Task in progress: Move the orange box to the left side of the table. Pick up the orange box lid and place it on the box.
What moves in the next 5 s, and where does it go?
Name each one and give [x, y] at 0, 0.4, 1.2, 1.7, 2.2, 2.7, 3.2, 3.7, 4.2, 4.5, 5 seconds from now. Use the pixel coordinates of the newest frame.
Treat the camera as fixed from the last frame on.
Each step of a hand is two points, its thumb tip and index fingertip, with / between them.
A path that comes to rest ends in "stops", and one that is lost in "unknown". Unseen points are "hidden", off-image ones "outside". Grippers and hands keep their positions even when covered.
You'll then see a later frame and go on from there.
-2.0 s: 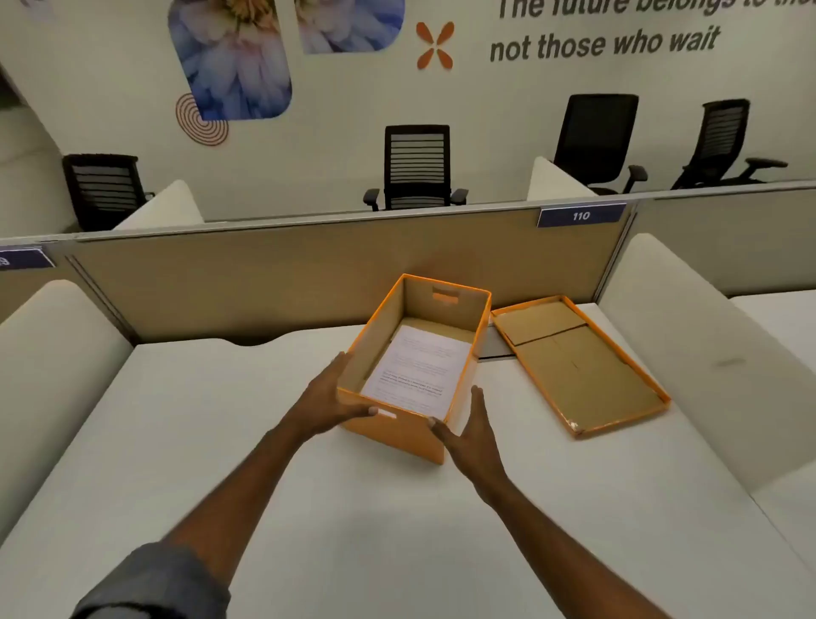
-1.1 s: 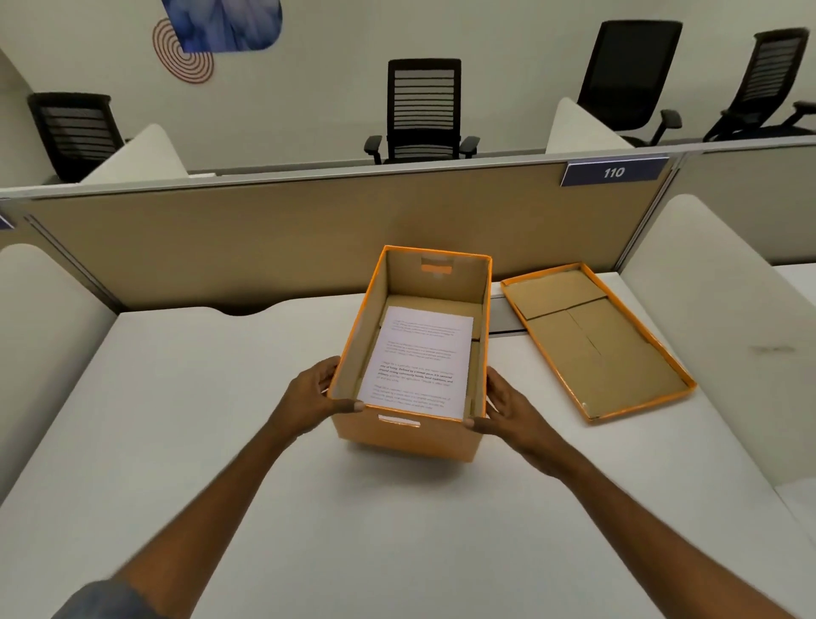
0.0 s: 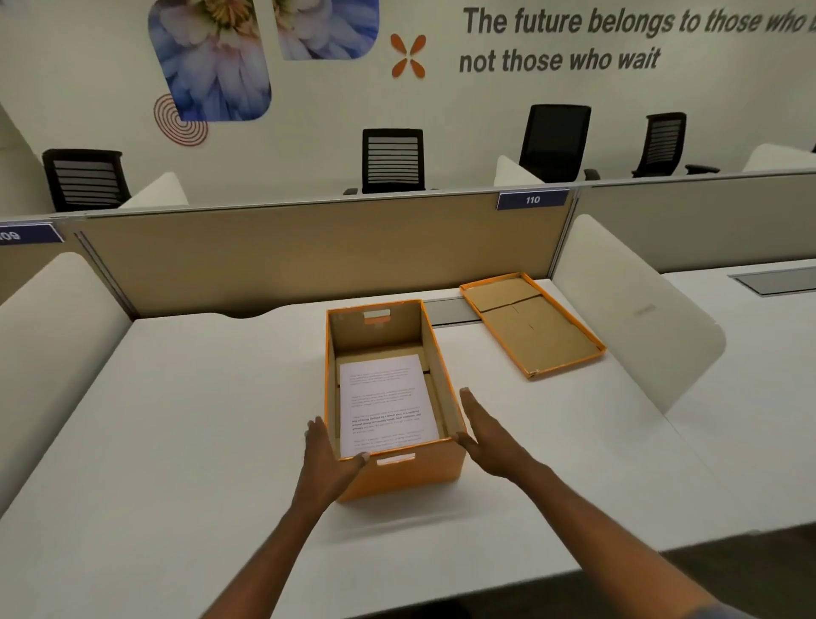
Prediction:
orange cardboard box: [391, 400] [373, 402] stops
orange box lid: [530, 324] [530, 324] [530, 324] [530, 339] [537, 341] [552, 334] [521, 338] [471, 311] [443, 273] [398, 325] [389, 371]
left hand: [374, 450]/[324, 416] [486, 383]/[448, 339] [567, 390]/[548, 362] [545, 382]/[509, 365] [540, 393]/[534, 357] [554, 384]/[534, 354] [500, 410]/[493, 372] [468, 402]/[512, 369] [480, 331]/[432, 308] [389, 363]/[337, 353] [365, 420]/[334, 422]
right hand: [454, 433]/[465, 388] [552, 380]/[574, 347] [590, 376]/[593, 353] [592, 373]/[600, 353] [609, 381]/[602, 350] [635, 389]/[631, 356] [631, 414]/[619, 386] [581, 381]/[567, 351] [474, 344]/[462, 346] [463, 360]/[467, 331] [442, 400]/[455, 363]

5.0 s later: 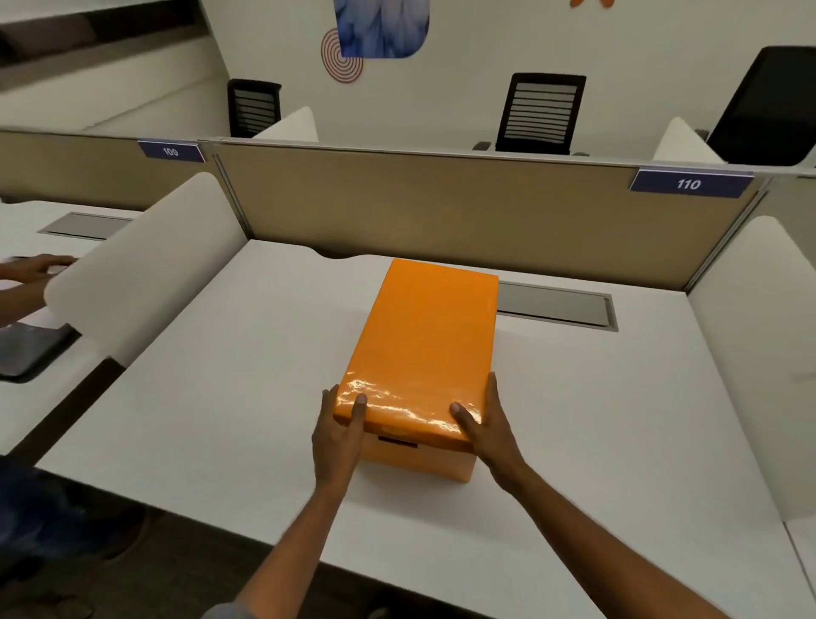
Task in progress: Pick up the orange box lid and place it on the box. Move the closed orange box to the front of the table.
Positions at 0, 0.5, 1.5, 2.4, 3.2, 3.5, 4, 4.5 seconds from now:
orange cardboard box: [414, 457] [414, 457] hidden hidden hidden [367, 439] [368, 456] [342, 459]
orange box lid: [425, 350] [419, 349] [397, 348] [428, 377] [409, 352] [401, 351] [405, 361] [379, 348]
left hand: [364, 395]/[343, 385] [345, 399]/[332, 392] [332, 407]/[325, 391] [395, 270]/[387, 261] [359, 339]/[366, 340] [345, 401]/[344, 392] [345, 416]/[343, 392] [310, 414]/[302, 385]
right hand: [452, 402]/[488, 365] [447, 410]/[486, 376] [429, 416]/[473, 389] [484, 279]/[495, 285] [461, 358]/[484, 362] [441, 424]/[457, 421] [446, 436]/[460, 434] [425, 430]/[446, 413]

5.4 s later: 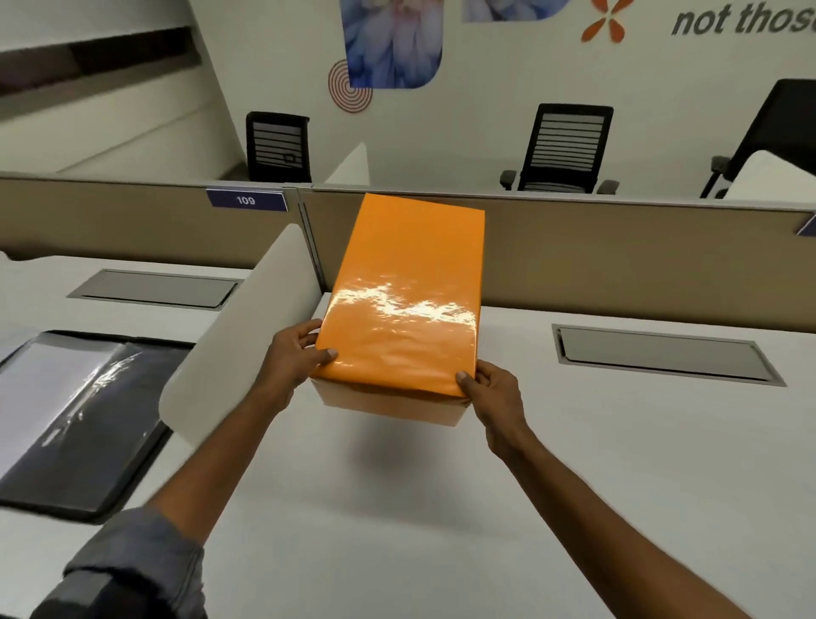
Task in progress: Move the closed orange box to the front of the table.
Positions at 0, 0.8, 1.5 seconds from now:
orange cardboard box: [393, 402] [324, 376] [316, 371]
orange box lid: [408, 294] [326, 298] [330, 293]
left hand: [337, 350]/[320, 320] [304, 342]/[301, 331] [312, 331]/[297, 309]
right hand: [460, 369]/[462, 359] [349, 349]/[366, 321] [327, 349]/[345, 325]

